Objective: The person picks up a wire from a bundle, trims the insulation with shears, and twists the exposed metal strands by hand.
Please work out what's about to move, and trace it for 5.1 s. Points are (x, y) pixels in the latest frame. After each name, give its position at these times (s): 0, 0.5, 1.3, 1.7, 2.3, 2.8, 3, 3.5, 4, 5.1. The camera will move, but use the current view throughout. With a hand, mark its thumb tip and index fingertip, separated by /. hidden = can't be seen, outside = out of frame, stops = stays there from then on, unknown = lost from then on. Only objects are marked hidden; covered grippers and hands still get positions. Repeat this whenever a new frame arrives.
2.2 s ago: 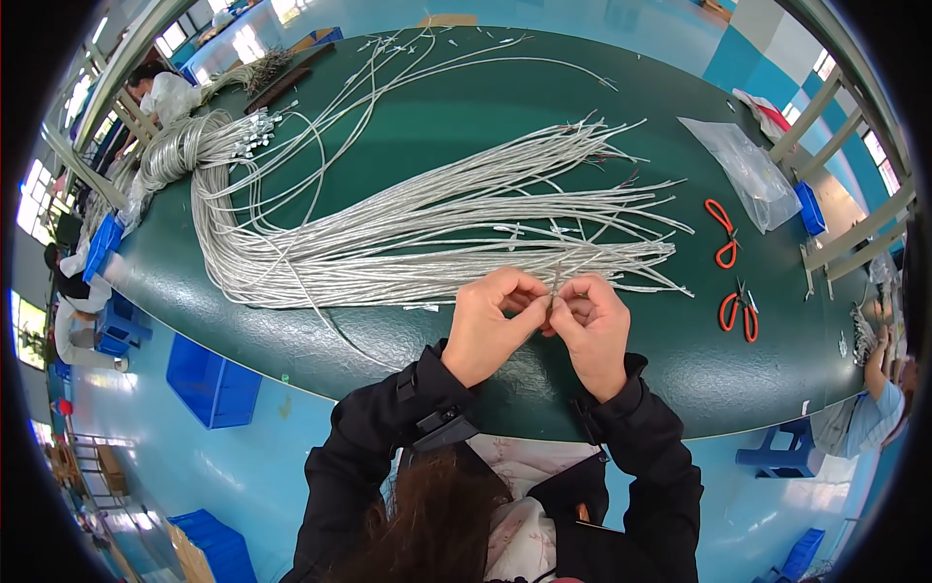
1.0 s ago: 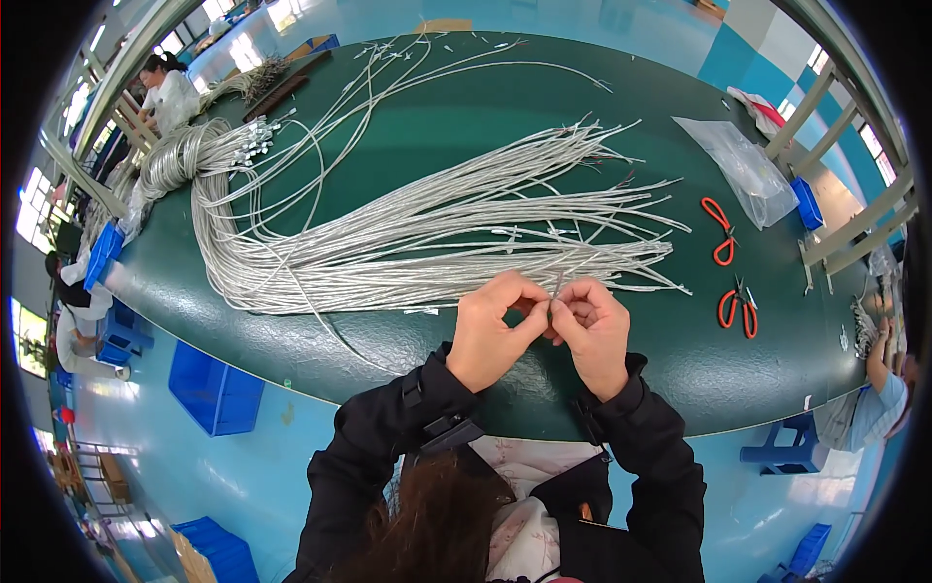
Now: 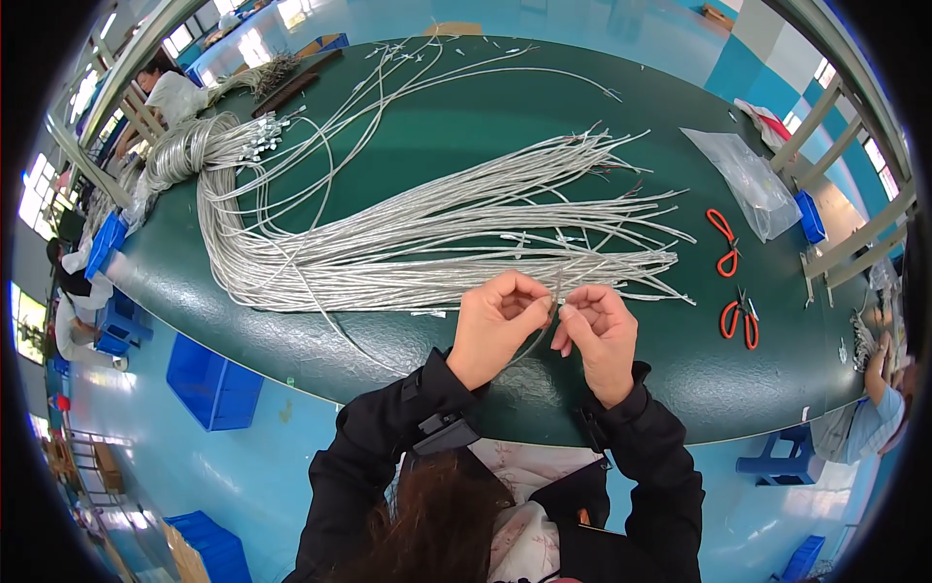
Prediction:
left hand: (546, 306)/(545, 298) (551, 311)/(552, 300) (544, 307)/(545, 297) (542, 311)/(542, 305) (545, 309)/(543, 300) (545, 306)/(543, 298) (546, 300)/(545, 295) (552, 300)/(554, 282) (555, 317)/(559, 304) (554, 315)/(561, 309)
right hand: (567, 309)/(570, 303) (564, 313)/(567, 310) (555, 312)/(553, 310) (555, 314)/(554, 311) (557, 310)/(557, 309) (564, 307)/(564, 303) (568, 304)/(566, 300) (564, 308)/(563, 302) (577, 299)/(578, 293) (579, 301)/(581, 291)

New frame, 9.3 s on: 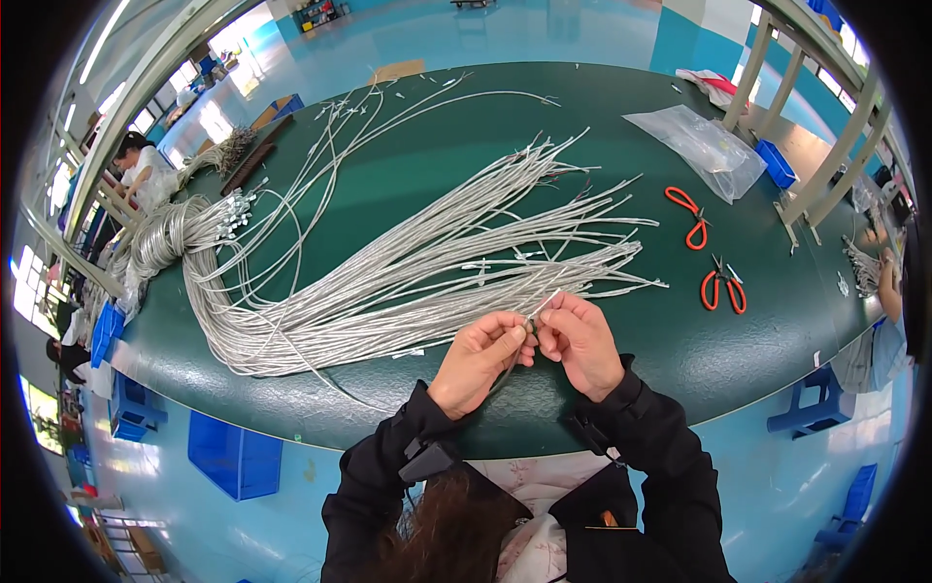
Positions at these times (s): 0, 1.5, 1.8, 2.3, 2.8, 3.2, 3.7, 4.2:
left hand: (521, 333)/(532, 331) (515, 328)/(525, 325) (521, 324)/(522, 311) (520, 331)/(522, 325) (499, 310)/(502, 308) (505, 318)/(508, 317) (507, 322)/(513, 320) (509, 323)/(514, 323)
right hand: (546, 315)/(542, 316) (540, 320)/(537, 316) (546, 314)/(546, 315) (536, 325)/(537, 319) (549, 307)/(547, 303) (512, 343)/(514, 341) (521, 333)/(523, 331) (553, 299)/(546, 301)

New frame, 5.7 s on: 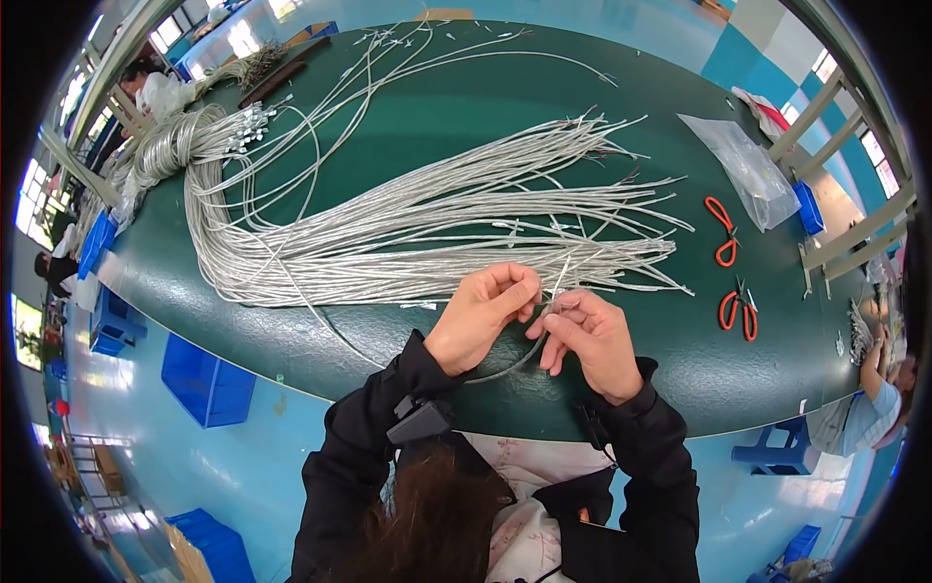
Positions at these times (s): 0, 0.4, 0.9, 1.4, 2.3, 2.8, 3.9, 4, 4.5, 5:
single silver braided wire: (323, 321) (324, 324) (326, 322) (317, 320) (336, 319) (326, 325) (304, 329) stops
orange-handled shears: (738, 309) (738, 309) (738, 309) (738, 309) (738, 309) (739, 306) (669, 269) (625, 270) (590, 265) (590, 270)
left hand: (533, 286)/(538, 290) (526, 272)/(537, 267) (538, 299)/(541, 300) (525, 274)/(532, 273) (535, 291)/(539, 278) (512, 268)/(522, 259) (512, 265)/(525, 258) (512, 263)/(525, 256) (518, 272)/(530, 267) (521, 277)/(532, 272)
right hand: (551, 319)/(547, 312) (550, 319)/(547, 312) (553, 323)/(549, 315) (534, 330)/(533, 324) (569, 296)/(572, 284) (749, 300)/(756, 303) (664, 288)/(677, 247) (631, 287)/(641, 245) (601, 284)/(601, 242) (602, 292)/(600, 247)

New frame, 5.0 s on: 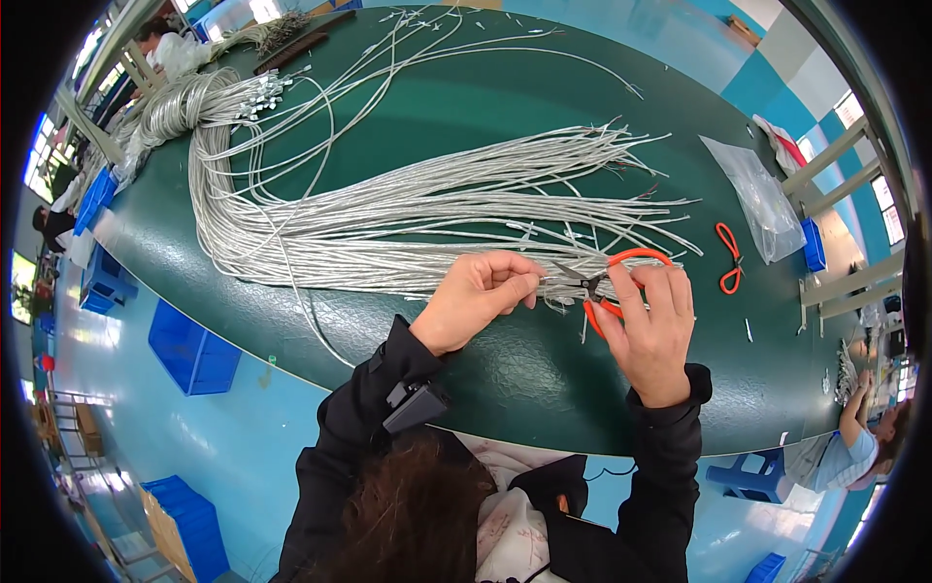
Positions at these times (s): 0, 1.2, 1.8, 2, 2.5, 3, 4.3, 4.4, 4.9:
right hand: (611, 307)/(617, 264) (594, 314)/(601, 272) (608, 305)/(614, 270) (607, 306)/(613, 271) (590, 316)/(598, 275) (585, 310)/(594, 273) (604, 302)/(617, 267) (604, 303)/(618, 268) (599, 309)/(613, 273)

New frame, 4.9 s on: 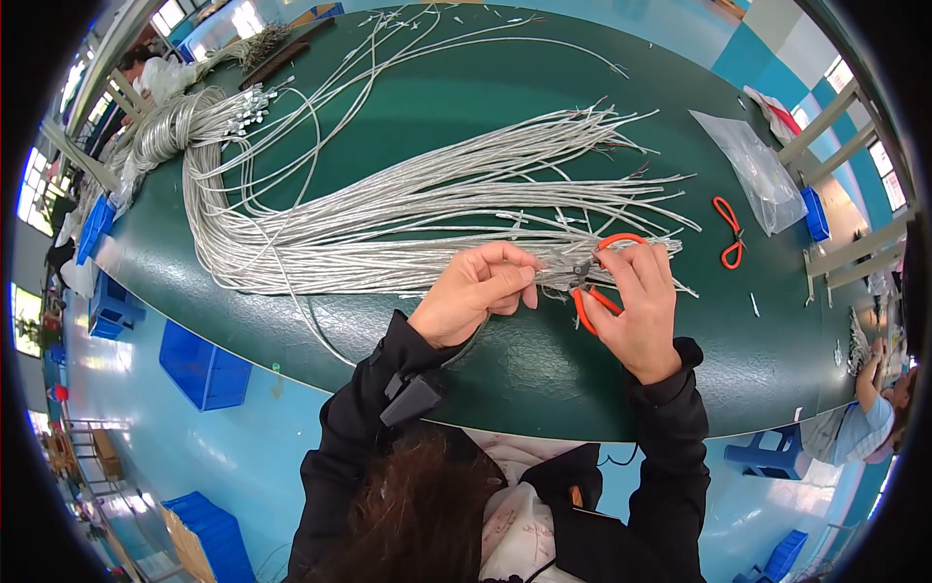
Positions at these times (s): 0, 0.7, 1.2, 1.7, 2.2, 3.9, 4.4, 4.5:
orange-handled shears: (593, 277) (588, 284) (589, 285) (594, 278) (596, 279) (580, 293) (569, 293) (569, 304)
right hand: (596, 293)/(605, 255) (586, 300)/(593, 260) (577, 302)/(583, 265) (593, 295)/(602, 255) (598, 294)/(608, 256) (572, 313)/(569, 275) (564, 308)/(576, 274) (562, 314)/(578, 281)

